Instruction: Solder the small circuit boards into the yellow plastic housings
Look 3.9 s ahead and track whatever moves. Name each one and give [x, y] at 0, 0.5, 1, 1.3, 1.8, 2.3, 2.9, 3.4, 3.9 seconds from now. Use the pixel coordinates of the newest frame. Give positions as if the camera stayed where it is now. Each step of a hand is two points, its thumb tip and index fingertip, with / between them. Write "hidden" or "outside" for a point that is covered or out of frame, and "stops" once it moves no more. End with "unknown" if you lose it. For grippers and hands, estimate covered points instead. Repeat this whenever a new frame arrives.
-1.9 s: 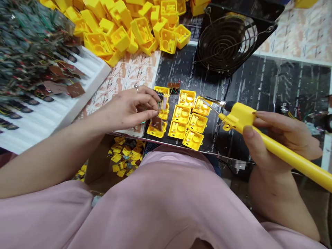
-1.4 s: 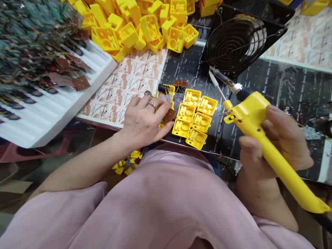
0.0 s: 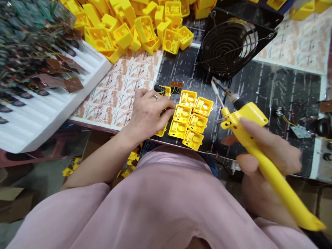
yellow soldering gun: [247, 122] [219, 129] [212, 129] [209, 129] [222, 126] [224, 126] [221, 133] [219, 132] hidden
left hand: [170, 106]/[171, 110] [174, 106]/[173, 108] [174, 106]/[173, 109] [174, 106]/[172, 109] [176, 105]/[173, 108] [164, 100]/[163, 102] [173, 110]/[170, 116] [169, 107]/[167, 111] [173, 110]/[168, 116]
right hand: [234, 159]/[240, 124] [210, 144]/[228, 130] [208, 141]/[214, 144] [208, 142]/[215, 144] [220, 139]/[245, 123] [219, 140]/[240, 122] [221, 146]/[242, 124] [217, 145]/[231, 129] unknown

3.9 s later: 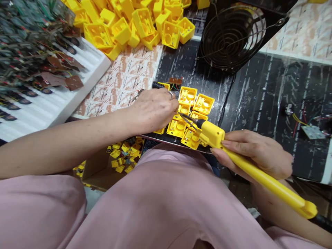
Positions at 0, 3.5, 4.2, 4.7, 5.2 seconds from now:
small wired green and brown circuit board: hidden [160, 132] [165, 120] [168, 111] [168, 112]
left hand: [173, 107]/[168, 113] [163, 118]/[162, 121] [170, 118]/[164, 122] [168, 120]/[163, 124] [165, 124]/[160, 129]

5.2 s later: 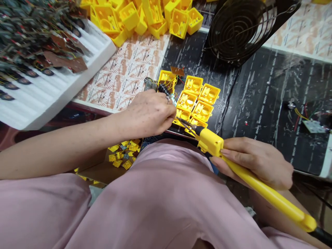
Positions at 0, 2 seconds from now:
yellow soldering gun: [211, 142] [231, 131]
left hand: [169, 114]/[163, 119] [174, 113]/[175, 116]
right hand: [208, 157]/[219, 158] [228, 142]/[251, 130]

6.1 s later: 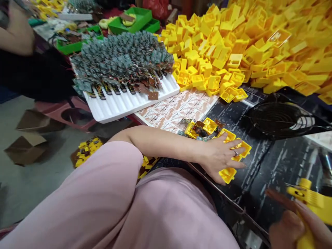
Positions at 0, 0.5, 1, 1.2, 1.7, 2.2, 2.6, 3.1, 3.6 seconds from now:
yellow soldering gun: hidden hidden [279, 171] [299, 190] [279, 186] outside [280, 222] [257, 206] [266, 208]
small wired green and brown circuit board: [153, 94] [155, 85] [195, 134] [231, 166] [236, 172] hidden hidden hidden hidden
left hand: [224, 181]/[243, 166] [162, 101]/[158, 97] [212, 123]/[198, 127] [261, 167]/[235, 168] [258, 165]/[244, 164] [213, 156]/[208, 157] [216, 155]/[210, 155] stops

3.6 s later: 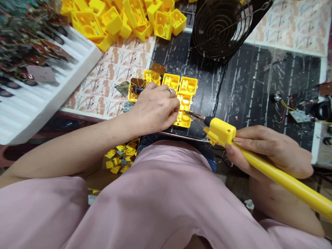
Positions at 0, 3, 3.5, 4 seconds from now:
yellow soldering gun: [221, 132] hidden hidden [260, 77]
small wired green and brown circuit board: hidden hidden outside [178, 93]
left hand: [175, 108]/[170, 112] [177, 113]/[179, 114] outside/[9, 4] [184, 71]/[178, 87]

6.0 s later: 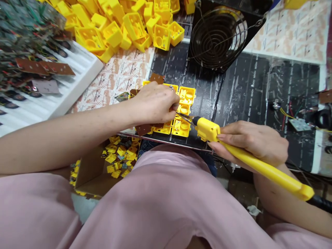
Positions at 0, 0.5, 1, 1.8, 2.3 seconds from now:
yellow soldering gun: [208, 130] [218, 127] [225, 122] stops
left hand: [170, 110]/[168, 112] [171, 109]/[169, 112] [171, 103]/[169, 107] [173, 102]/[171, 106] [174, 101]/[172, 103]
right hand: [205, 142]/[218, 143] [224, 145]/[222, 144] [222, 135]/[237, 131] unknown

